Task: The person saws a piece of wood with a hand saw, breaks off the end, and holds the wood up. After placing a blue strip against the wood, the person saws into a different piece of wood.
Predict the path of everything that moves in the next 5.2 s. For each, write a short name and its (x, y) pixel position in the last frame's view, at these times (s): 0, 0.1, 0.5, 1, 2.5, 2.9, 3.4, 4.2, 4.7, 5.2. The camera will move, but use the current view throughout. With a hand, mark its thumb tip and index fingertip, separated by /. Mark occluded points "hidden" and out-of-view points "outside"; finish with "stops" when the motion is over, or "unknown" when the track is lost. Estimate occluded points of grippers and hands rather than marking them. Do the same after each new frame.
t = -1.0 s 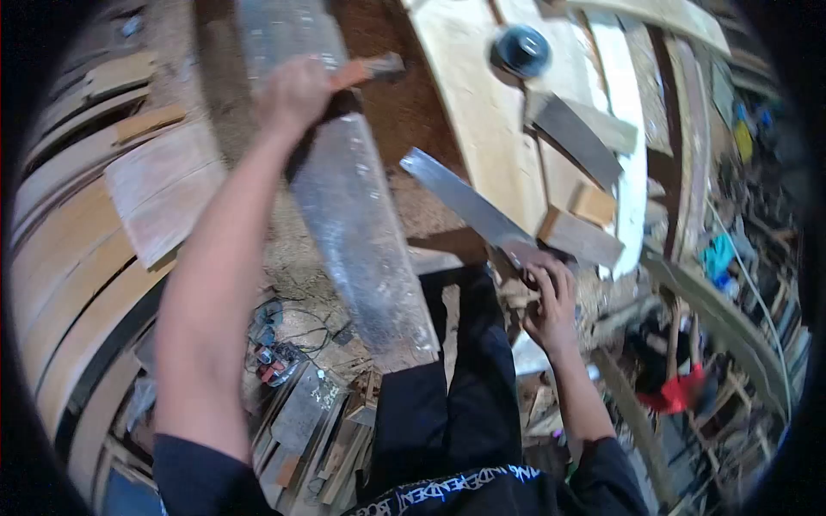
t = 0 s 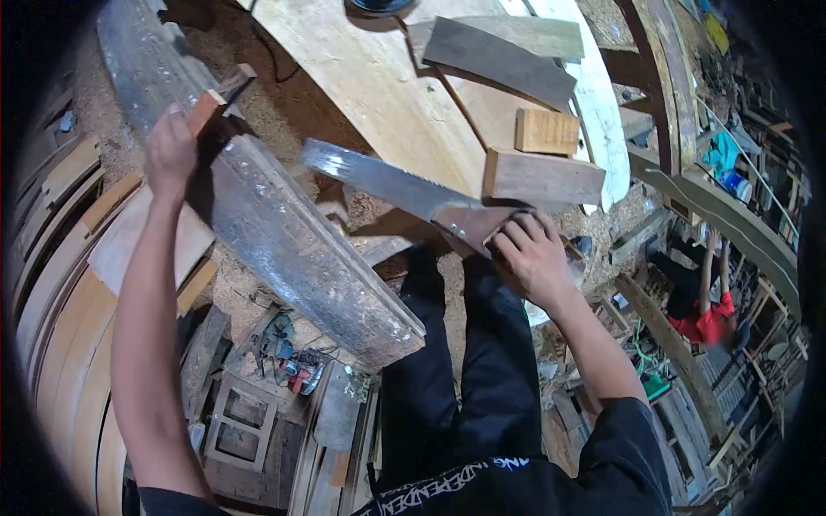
hand saw with wooden handle: (413, 196) (404, 195) (392, 170) (261, 136) (258, 133) (266, 158) (249, 130) (290, 182) (286, 171) (273, 148)
right hand: (506, 254)/(498, 237) (492, 267)/(491, 249) (444, 285)/(447, 283) (307, 208)/(321, 232) (285, 193)/(305, 226) (292, 228)/(319, 255) (283, 191)/(301, 221) (325, 256)/(341, 279) (320, 251)/(337, 277) (305, 227)/(324, 254)

